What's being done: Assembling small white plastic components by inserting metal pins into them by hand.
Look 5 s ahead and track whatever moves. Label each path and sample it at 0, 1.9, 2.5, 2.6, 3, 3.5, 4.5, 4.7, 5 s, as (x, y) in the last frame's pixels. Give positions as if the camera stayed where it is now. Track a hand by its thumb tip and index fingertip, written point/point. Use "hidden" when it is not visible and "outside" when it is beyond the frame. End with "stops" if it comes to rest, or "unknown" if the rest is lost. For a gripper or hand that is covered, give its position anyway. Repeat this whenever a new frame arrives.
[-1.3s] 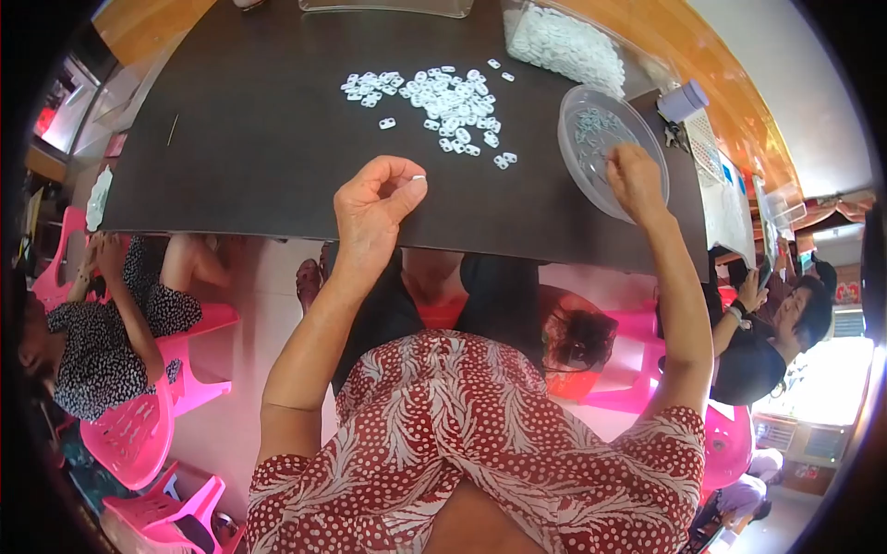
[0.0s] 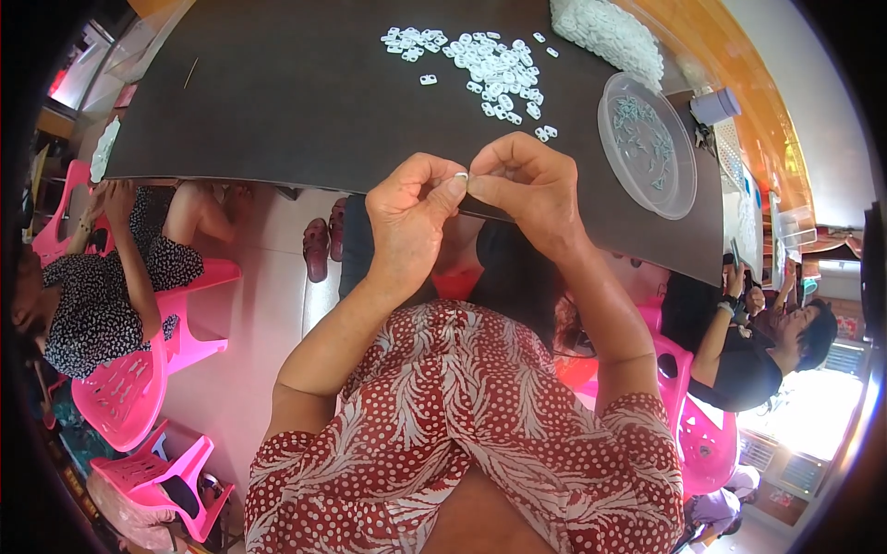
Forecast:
white plastic two-hole piece: (460, 175) (436, 146) (443, 155) (441, 155) (436, 162) (437, 163) (445, 171) stops
white plastic two-hole piece: hidden hidden (464, 142) (461, 145) (453, 151) (445, 157) (449, 168) stops
small metal pin: (468, 177) (448, 146) (454, 155) (452, 156) (445, 161) hidden hidden hidden hidden
left hand: (468, 179)/(465, 174) (434, 146)/(439, 140) (442, 160)/(444, 145) (441, 161)/(442, 147) (435, 164)/(436, 153) (442, 170)/(440, 142) (430, 168)/(438, 152) (426, 162)/(435, 149) (428, 173)/(432, 153)
right hand: (475, 181)/(479, 172) (513, 102)/(518, 102) (477, 140)/(468, 130) (473, 144)/(464, 133) (463, 155)/(458, 141) (463, 161)/(454, 153) (451, 188)/(456, 161) stops

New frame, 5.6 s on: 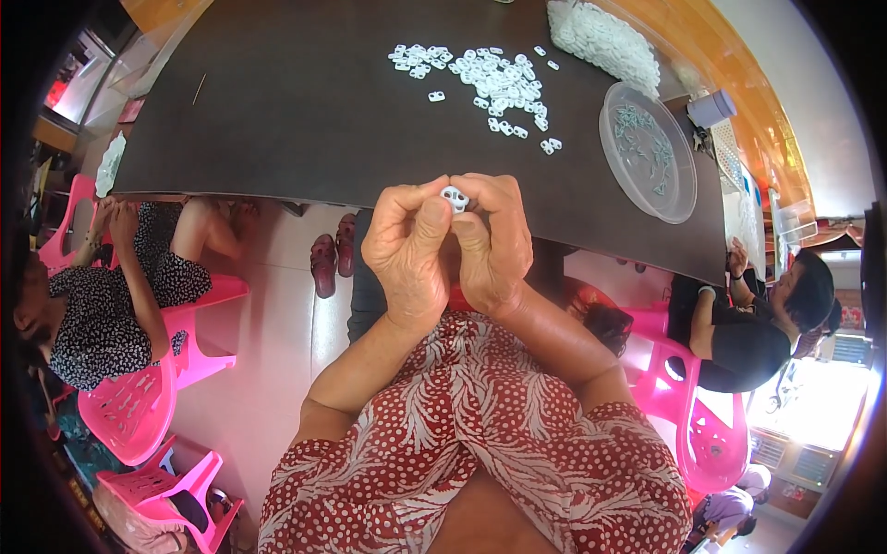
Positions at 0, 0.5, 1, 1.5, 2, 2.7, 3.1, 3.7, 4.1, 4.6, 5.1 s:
white plastic two-hole piece: (455, 204) (462, 199) (673, 60) hidden hidden hidden hidden hidden hidden hidden hidden
white plastic two-hole piece: (455, 195) (462, 196) (673, 58) hidden hidden hidden hidden hidden hidden hidden hidden
white plastic two-hole piece: (493, 125) (493, 125) (493, 125) hidden hidden (472, 143) (466, 134) (470, 145) (469, 145) (474, 157) (465, 154)
small metal pin: hidden hidden hidden hidden hidden hidden hidden hidden hidden (609, 151) (470, 157)
left hand: (437, 204)/(441, 190) (447, 201)/(449, 193) (439, 148)/(440, 136) (491, 129)/(493, 122) (460, 135)/(470, 131) (460, 137)/(464, 137) (458, 133)/(461, 127) (462, 142)/(463, 137) (458, 141)/(460, 137) (471, 156)/(473, 150) (464, 157)/(462, 152)
right hand: (455, 210)/(461, 182) (463, 202)/(470, 184) (677, 65)/(679, 59) (672, 47)/(675, 41) (629, 162)/(625, 151) (642, 155)/(637, 142) (645, 154)/(641, 146) (646, 156)/(644, 152) (642, 160)/(642, 156) (620, 156)/(615, 147) (485, 157)/(478, 151)

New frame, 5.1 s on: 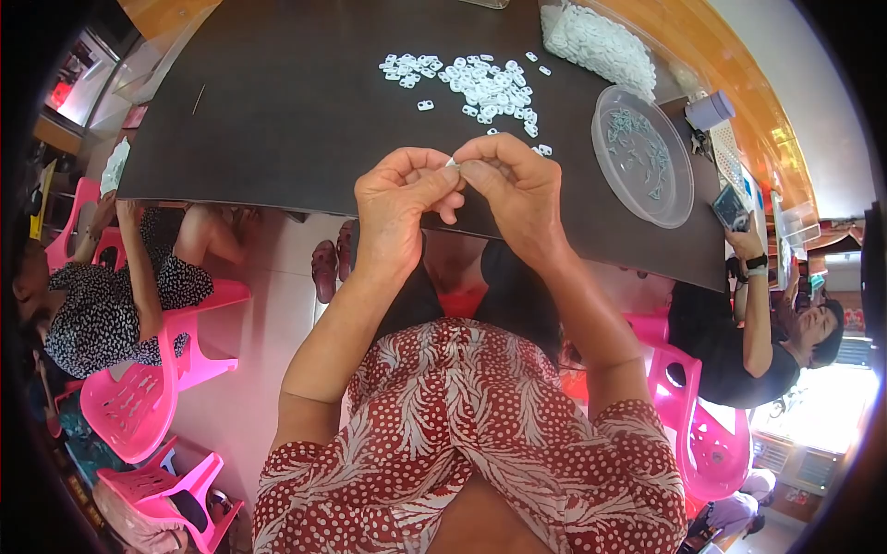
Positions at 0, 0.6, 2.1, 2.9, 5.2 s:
white plastic two-hole piece: (450, 162) (447, 168) (434, 175) (432, 175) (431, 165)
small metal pin: (457, 165) (453, 169) (442, 180) (438, 180) (442, 165)
left hand: (451, 165)/(450, 160) (434, 169)/(446, 171) (432, 176)/(441, 168) (432, 180)/(441, 172) (427, 165)/(437, 155)
right hand: (472, 165)/(465, 159) (465, 168)/(459, 162) (452, 170)/(455, 153) (450, 172)/(447, 164) (480, 143)/(477, 127)

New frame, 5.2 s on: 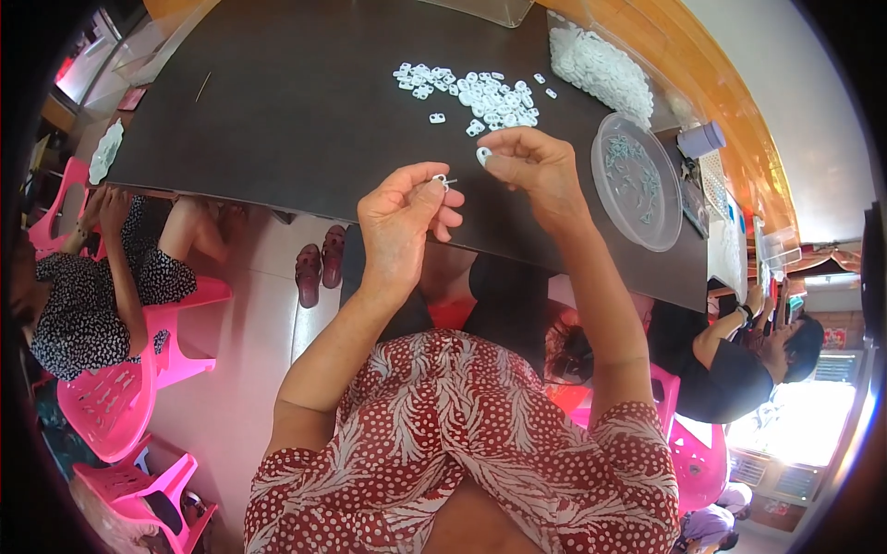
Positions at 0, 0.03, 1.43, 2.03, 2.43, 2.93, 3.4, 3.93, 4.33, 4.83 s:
white plastic two-hole piece: (439, 180) (440, 180) (443, 192) (450, 184) (454, 196) (458, 204) (449, 210) (445, 213) (448, 201) (458, 217)
white plastic two-hole piece: (484, 155) (481, 159) (449, 189) (456, 190) (457, 190) (458, 195) (449, 206) (445, 210) (448, 196) (459, 213)
left hand: (436, 180)/(446, 171) (436, 181)/(446, 171) (446, 195)/(448, 176) (440, 187)/(448, 182) (440, 185)/(448, 175) (444, 198)/(449, 179) (433, 210)/(439, 192) (430, 207)/(435, 199) (439, 205)/(445, 179) (446, 215)/(445, 179)
right hand: (487, 162)/(485, 146) (486, 164)/(483, 148) (464, 194)/(455, 182) (460, 206)/(466, 182) (458, 213)/(461, 184) (456, 220)/(464, 186) (452, 222)/(457, 196) (448, 223)/(454, 200) (468, 210)/(462, 189) (476, 194)/(468, 202)

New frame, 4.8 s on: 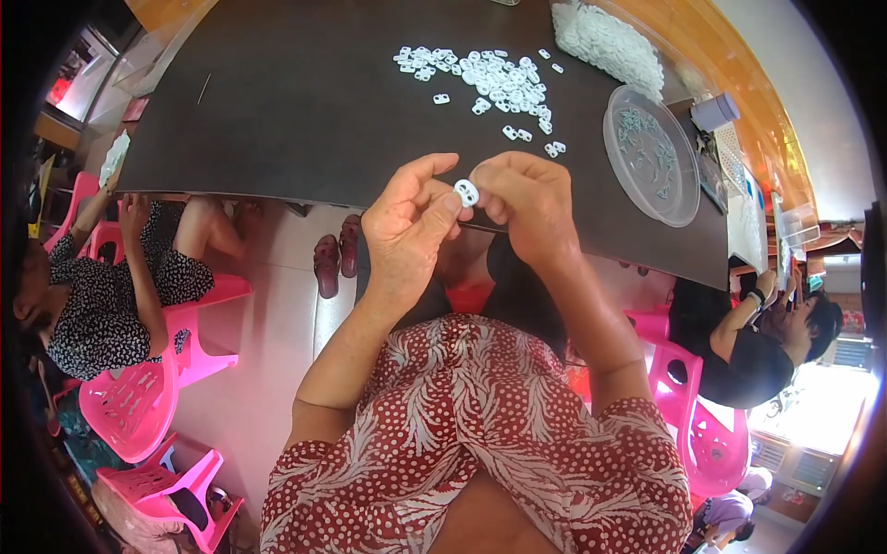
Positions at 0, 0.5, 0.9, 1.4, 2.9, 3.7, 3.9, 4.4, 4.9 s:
white plastic two-hole piece: (466, 195) (464, 204) (459, 191) (455, 207) (451, 228) (454, 219) (450, 220) (462, 206) (457, 217)
white plastic two-hole piece: (467, 191) (464, 203) (459, 188) (456, 207) (452, 226) (455, 219) (452, 219) (463, 206) (458, 216)
left hand: (453, 194)/(450, 158) (447, 195)/(441, 155) (468, 200)/(462, 200) (442, 210)/(445, 216) (431, 214)/(436, 228) (458, 225)/(447, 203) (451, 223)/(445, 206) (456, 207)/(454, 186) (446, 208)/(453, 192)
right hand: (483, 171)/(476, 180) (466, 178)/(469, 193) (471, 171)/(473, 189) (462, 184)/(468, 203) (450, 197)/(454, 214) (460, 195)/(467, 217) (458, 195)/(462, 214) (470, 187)/(474, 209) (463, 192)/(471, 215)

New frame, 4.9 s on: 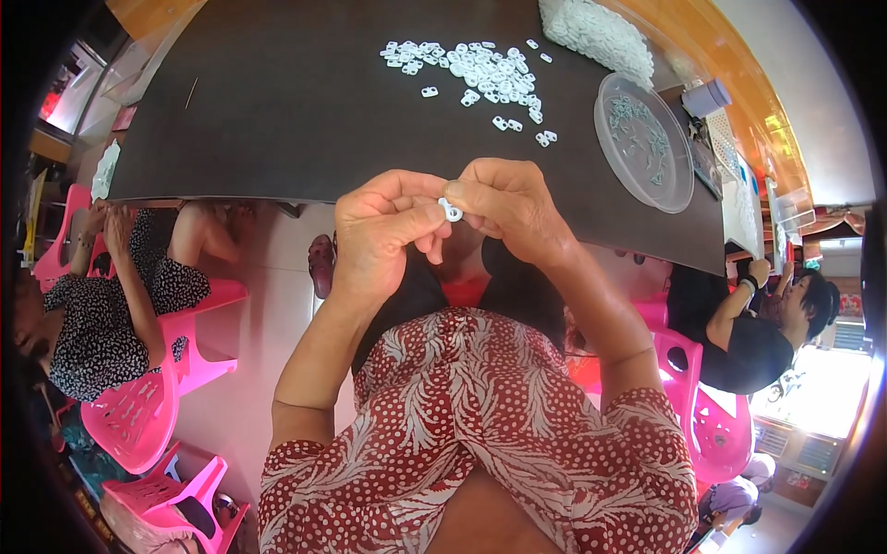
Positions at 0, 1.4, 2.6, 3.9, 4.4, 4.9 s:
white plastic two-hole piece: (449, 211) (430, 211) (419, 209) (419, 194) (413, 184) (469, 168)
white plastic two-hole piece: (450, 209) (431, 207) (421, 204) (419, 189) (414, 179) (472, 161)
left hand: (437, 202)/(444, 185) (422, 213)/(412, 171) (411, 214)/(400, 173) (411, 200)/(409, 168) unknown
right hand: (455, 185)/(464, 208) (440, 221)/(434, 199) (434, 220)/(420, 197) (439, 189)/(422, 182) (432, 179)/(417, 169) (491, 161)/(479, 147)

